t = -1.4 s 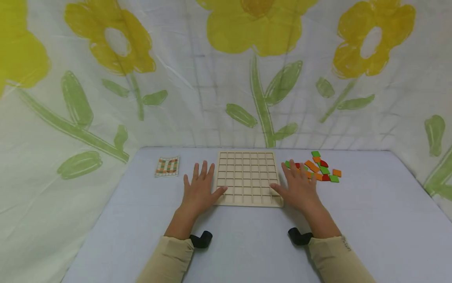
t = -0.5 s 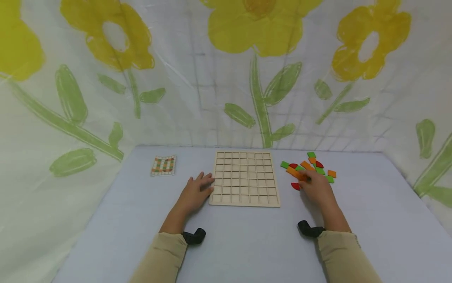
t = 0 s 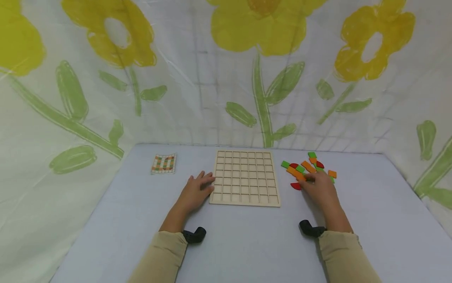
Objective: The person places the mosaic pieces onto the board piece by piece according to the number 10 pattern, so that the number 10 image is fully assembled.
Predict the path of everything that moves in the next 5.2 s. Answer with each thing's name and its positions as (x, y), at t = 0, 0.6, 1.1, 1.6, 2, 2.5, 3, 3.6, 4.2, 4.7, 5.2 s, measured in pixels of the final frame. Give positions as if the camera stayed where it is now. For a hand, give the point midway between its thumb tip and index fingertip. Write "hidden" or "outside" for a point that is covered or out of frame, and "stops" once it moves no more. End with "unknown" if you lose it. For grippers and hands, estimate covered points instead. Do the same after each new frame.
orange square tile: (309, 178) (261, 165) (252, 162) stops
red quarter-circle tile: (294, 165) (294, 165) (294, 165) (293, 165) (293, 166) (293, 166) (274, 161) (259, 162) stops
right hand: (299, 180) (259, 165) (249, 161) (264, 156) (288, 163) (291, 167) (273, 163) (259, 161) (259, 161) (262, 160) (281, 163)

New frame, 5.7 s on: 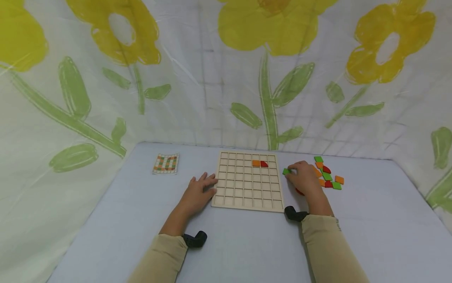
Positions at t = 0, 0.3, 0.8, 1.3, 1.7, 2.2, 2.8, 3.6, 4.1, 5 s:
green square tile: (287, 171) (285, 170) (266, 168) stops
orange square tile: (295, 177) (295, 177) (295, 177) (295, 177) (295, 177) (295, 177) (294, 179) (271, 177) (267, 179) (266, 178)
right hand: (285, 172) (283, 170) (264, 168) (264, 171) (266, 173) (281, 168) (293, 181) (269, 177) (267, 180) (292, 171)

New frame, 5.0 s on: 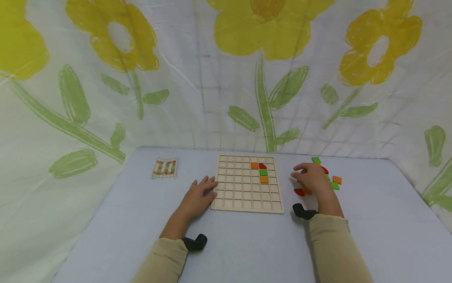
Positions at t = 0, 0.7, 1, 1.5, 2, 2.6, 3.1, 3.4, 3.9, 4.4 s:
green square tile: hidden (307, 176) (301, 175) (298, 174) (288, 171) (266, 187) stops
red quarter-circle tile: (299, 192) (299, 192) (299, 192) (299, 192) (299, 192) (299, 192) (299, 192) (299, 192) (296, 190) (285, 189)
right hand: (290, 172) (305, 177) (299, 177) (297, 175) (286, 173) (265, 189) (269, 184) (288, 179) (293, 190) (284, 190)

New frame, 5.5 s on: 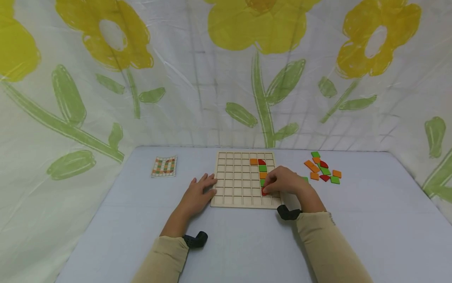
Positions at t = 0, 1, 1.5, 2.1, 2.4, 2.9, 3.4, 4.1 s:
orange square tile: (294, 177) (294, 177) (294, 177) (290, 173) (269, 177) (256, 191) stops
right hand: (262, 191) (266, 184) (291, 171) (287, 174) (268, 179) (253, 192) (255, 190) (295, 175)

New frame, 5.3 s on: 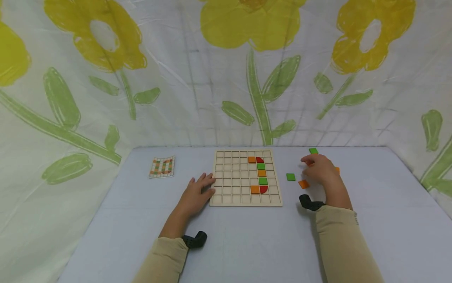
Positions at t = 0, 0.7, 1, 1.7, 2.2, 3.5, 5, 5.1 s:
red quarter-circle tile: hidden (313, 161) (310, 161) (277, 167) (247, 185) (246, 187) stops
right hand: (300, 167) (311, 165) (307, 162) (275, 171) (246, 188) (240, 191) (292, 170) (291, 172)

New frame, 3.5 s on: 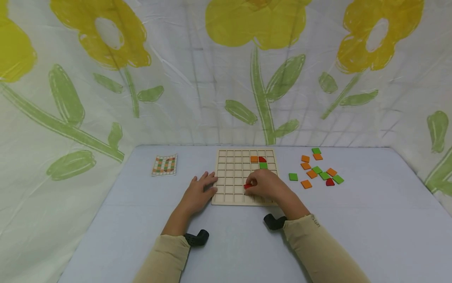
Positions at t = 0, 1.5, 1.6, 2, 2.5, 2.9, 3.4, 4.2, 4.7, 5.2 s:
green square tile: (293, 177) (293, 177) (293, 177) (292, 176) (263, 173) (248, 180) stops
orange square tile: (306, 166) (306, 166) (306, 166) (306, 166) (306, 166) (306, 166) (306, 166) (300, 167) (297, 167) (284, 166)
right hand: (242, 190) (295, 170) (294, 172) (290, 177) (260, 175) (245, 181) (245, 181) (289, 162) (294, 166) (282, 167)

